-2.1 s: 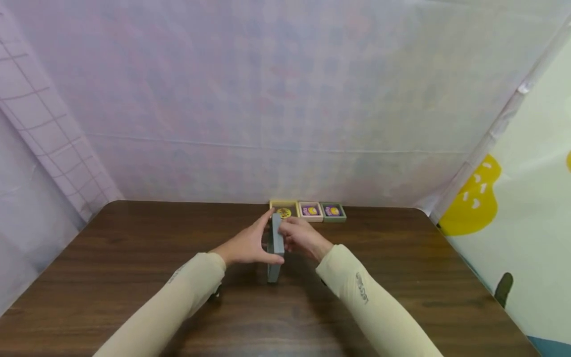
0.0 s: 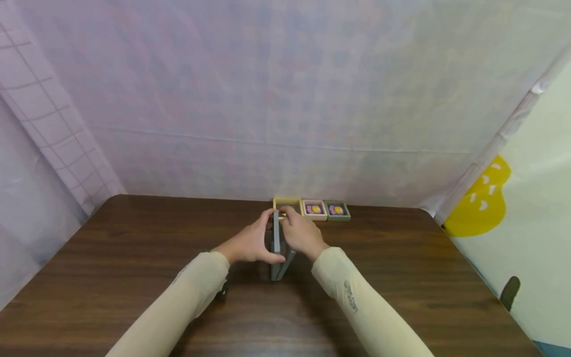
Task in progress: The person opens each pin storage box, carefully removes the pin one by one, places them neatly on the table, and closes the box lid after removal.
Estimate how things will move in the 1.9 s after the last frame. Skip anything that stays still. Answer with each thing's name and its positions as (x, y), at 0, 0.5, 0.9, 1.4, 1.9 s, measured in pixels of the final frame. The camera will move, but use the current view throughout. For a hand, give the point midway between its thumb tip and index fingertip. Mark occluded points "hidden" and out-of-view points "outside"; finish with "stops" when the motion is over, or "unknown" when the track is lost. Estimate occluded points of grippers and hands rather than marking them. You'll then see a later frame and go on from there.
gray hinged frame box: (280, 249) (288, 248) (292, 251) stops
right hand: (280, 211) (299, 216) (312, 235) (314, 242) (303, 240)

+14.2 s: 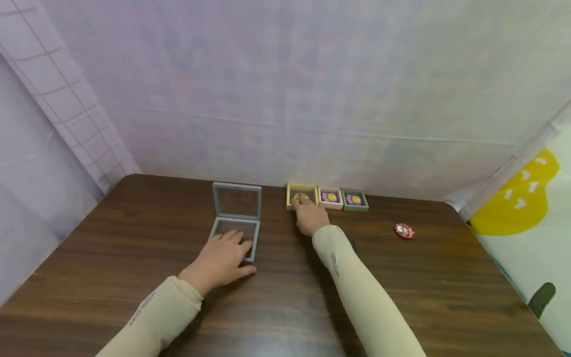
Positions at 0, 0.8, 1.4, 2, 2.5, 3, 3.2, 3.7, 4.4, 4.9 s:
yellow frame box with yellow pin: (302, 196) (302, 214) (303, 242) (303, 247) (303, 246) (297, 248) (297, 247) (298, 247) (302, 248) (303, 247)
right hand: (293, 207) (292, 225) (294, 260) (300, 236) (310, 241) (310, 244) (310, 244) (314, 241) (323, 246) (318, 248)

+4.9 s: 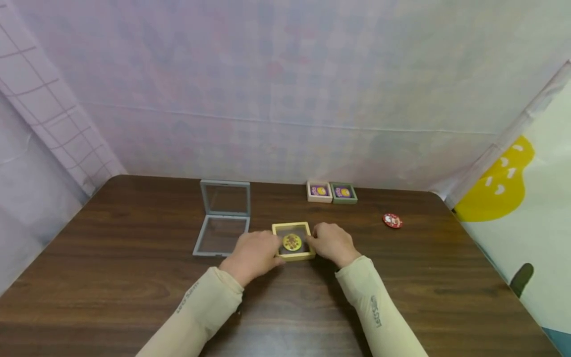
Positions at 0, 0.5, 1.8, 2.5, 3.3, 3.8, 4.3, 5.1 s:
left hand: (280, 258) (284, 256) (282, 255) (287, 239) (294, 227) stops
right hand: (308, 241) (312, 242) (297, 216) stops

